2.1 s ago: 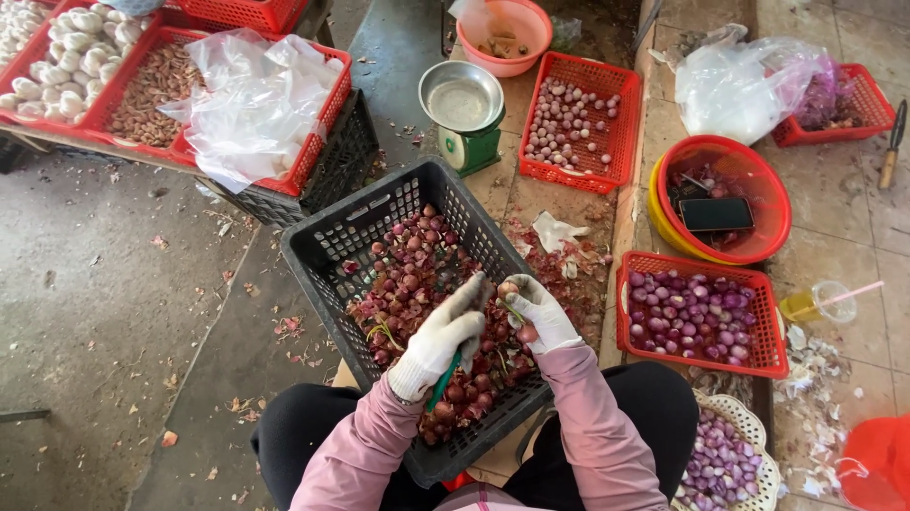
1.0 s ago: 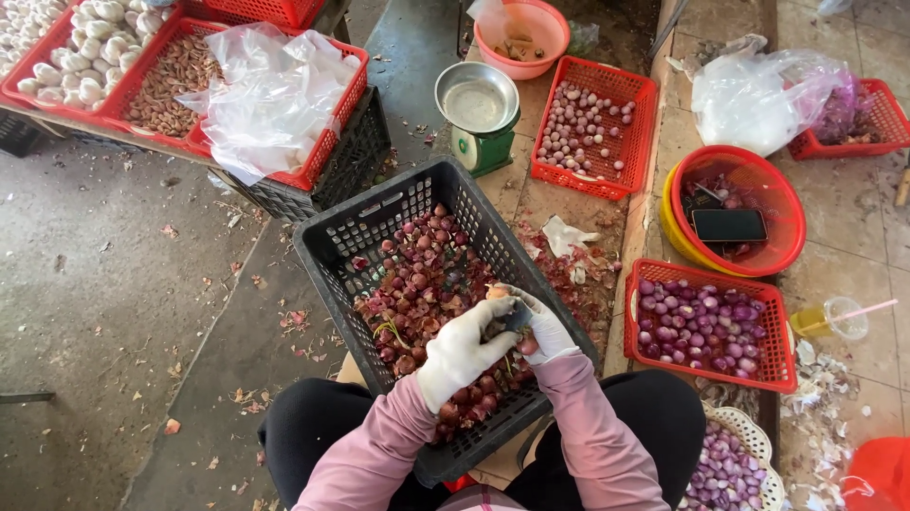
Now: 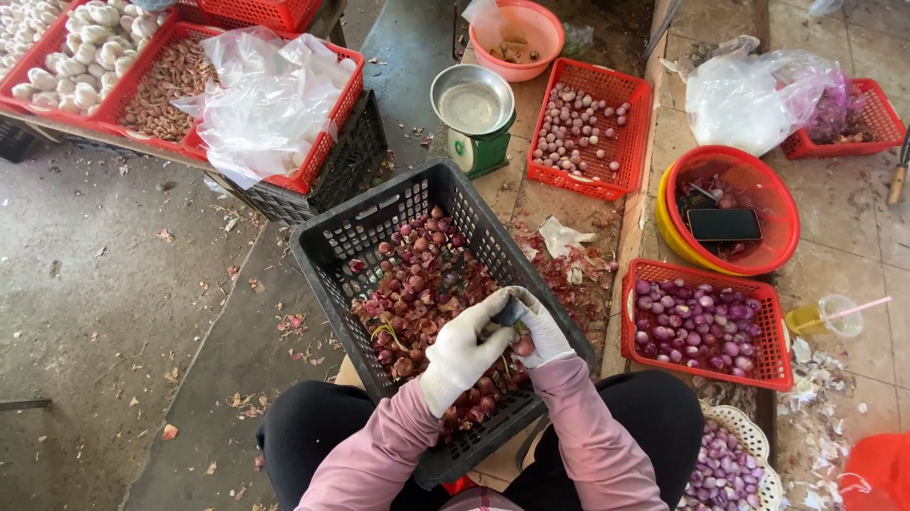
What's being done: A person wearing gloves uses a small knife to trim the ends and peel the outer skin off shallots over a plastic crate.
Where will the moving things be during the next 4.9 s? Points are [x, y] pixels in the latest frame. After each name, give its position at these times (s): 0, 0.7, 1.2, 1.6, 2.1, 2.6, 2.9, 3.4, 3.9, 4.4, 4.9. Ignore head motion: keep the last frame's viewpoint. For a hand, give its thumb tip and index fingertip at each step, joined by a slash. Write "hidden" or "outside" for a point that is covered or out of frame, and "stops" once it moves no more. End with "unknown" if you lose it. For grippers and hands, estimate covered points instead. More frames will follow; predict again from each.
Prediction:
green-handled knife: [503, 317] [499, 317] [457, 369] [464, 355] [455, 339] [471, 373] [470, 365] [468, 362] [496, 316] [504, 323] [467, 364]
sprouted shallot: [523, 346] [523, 344] [526, 342] [522, 343] [534, 342] [517, 311] [502, 303] [507, 294] stops
left hand: [505, 327]/[504, 288] [502, 330]/[498, 285] [493, 327]/[482, 276] [480, 310]/[486, 286] [459, 294]/[452, 268] [506, 332]/[501, 291] [495, 325]/[494, 288] [492, 323]/[494, 287] [503, 326]/[500, 295] [506, 330]/[504, 288] [494, 325]/[499, 306]
right hand: [511, 302]/[511, 292] [509, 302]/[510, 291] [510, 303]/[507, 285] [511, 307]/[509, 285] [528, 292]/[519, 281] [549, 286]/[532, 286] [511, 302]/[502, 284] [515, 300]/[516, 295] [507, 302]/[507, 288] stops

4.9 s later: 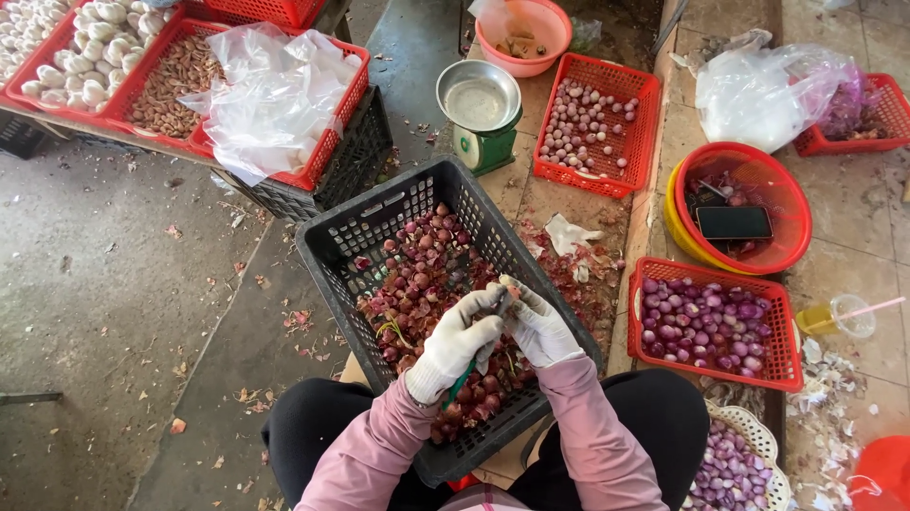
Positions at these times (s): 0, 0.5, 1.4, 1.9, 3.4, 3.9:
green-handled knife: [471, 362] [493, 326] [467, 362] [461, 355] [502, 320] [469, 372]
sprouted shallot: [512, 291] [509, 284] [511, 301] [500, 306] [513, 297] [517, 294]
left hand: [498, 323]/[502, 304] [512, 334]/[510, 283] [497, 326]/[487, 275] [475, 301]/[478, 292] [517, 325]/[510, 283] [502, 335]/[500, 285]

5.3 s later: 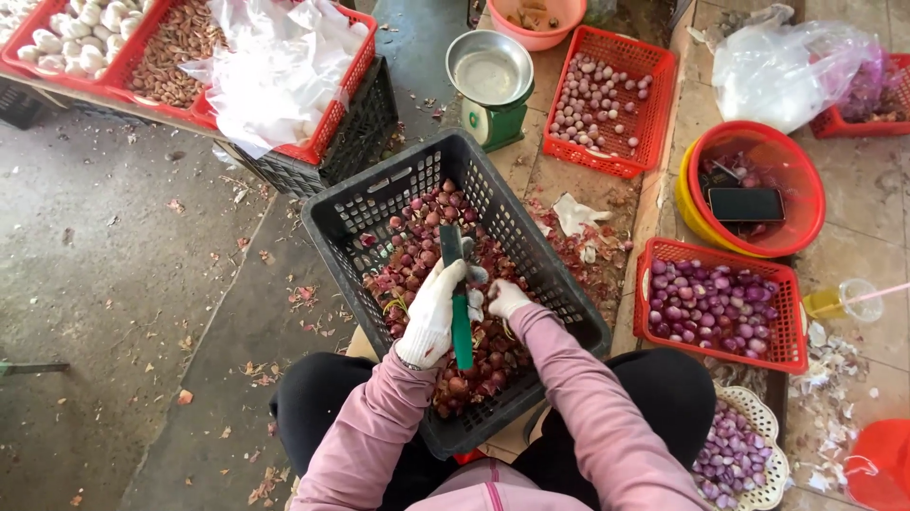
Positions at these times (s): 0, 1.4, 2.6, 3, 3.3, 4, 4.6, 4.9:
green-handled knife: [456, 295] [505, 281] [516, 289] [471, 312] [473, 330] [469, 326] [472, 325] [510, 286]
pale purple shallot: hidden [538, 274] [518, 264] [510, 269] [519, 265] [513, 269] [512, 262] [519, 258]
left hand: [461, 265]/[463, 248] [507, 293]/[506, 264] [520, 300]/[511, 249] [483, 277]/[482, 245] [505, 299]/[486, 241] [492, 281]/[473, 243] [484, 277]/[483, 253] [519, 303]/[514, 256]
right hand: [495, 307]/[490, 297] [506, 274]/[519, 264] [527, 263]/[526, 256] [518, 265]/[513, 256] [520, 270]/[517, 252] [515, 271]/[510, 257] [518, 274]/[515, 253] [521, 268]/[521, 254]

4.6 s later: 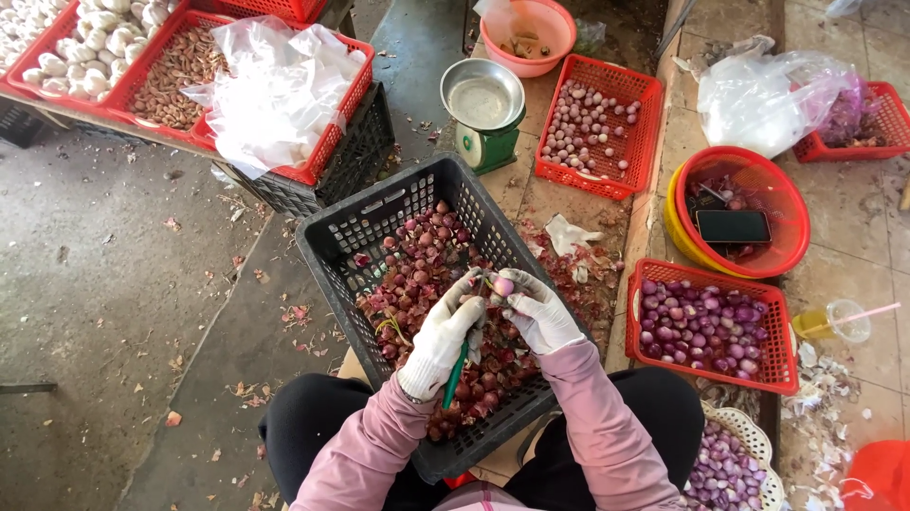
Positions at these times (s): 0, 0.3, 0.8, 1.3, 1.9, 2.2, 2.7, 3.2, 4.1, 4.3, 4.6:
green-handled knife: [464, 348] [501, 309] [469, 357] [456, 332] [503, 317] [497, 308] [465, 327] [504, 308] [465, 360] [493, 304] [500, 315]
pale purple shallot: [503, 285] [511, 281] [509, 287] [668, 291] hidden hidden hidden hidden hidden hidden hidden
left hand: [475, 300]/[475, 275] [509, 327]/[505, 279] [495, 321]/[500, 282] [467, 289]/[466, 255] [506, 330]/[502, 283] [505, 319]/[500, 289] [477, 298]/[471, 260] [511, 321]/[506, 282] [496, 311]/[483, 267] [505, 321]/[497, 275] [515, 322]/[510, 278]
right hand: [510, 297]/[507, 276] [513, 291]/[513, 277] [510, 295]/[511, 273] [615, 283]/[617, 255] [519, 302]/[521, 283] [510, 297]/[516, 288] [513, 304]/[506, 284] [520, 295]/[522, 277] stops

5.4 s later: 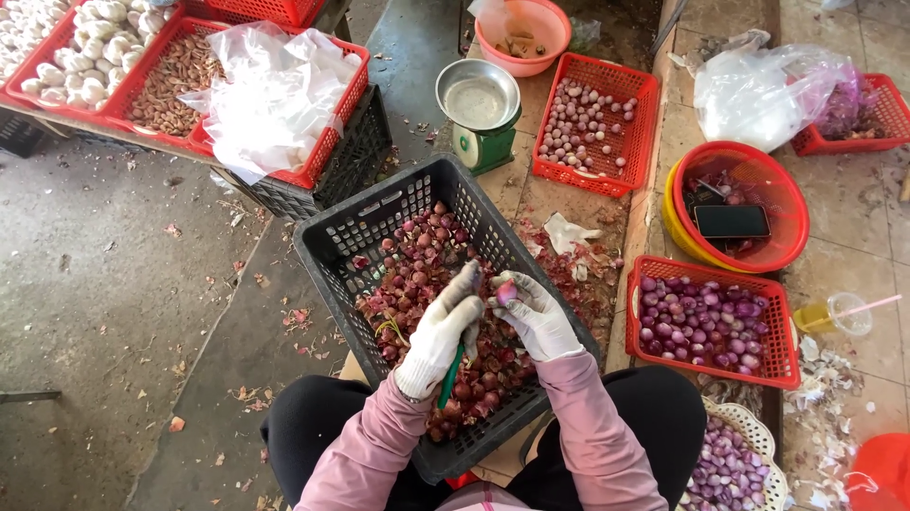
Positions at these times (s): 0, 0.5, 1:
green-handled knife: [459, 345] [468, 347] [495, 318]
left hand: [477, 303]/[474, 266] [482, 309]/[486, 277] [503, 328]/[497, 283]

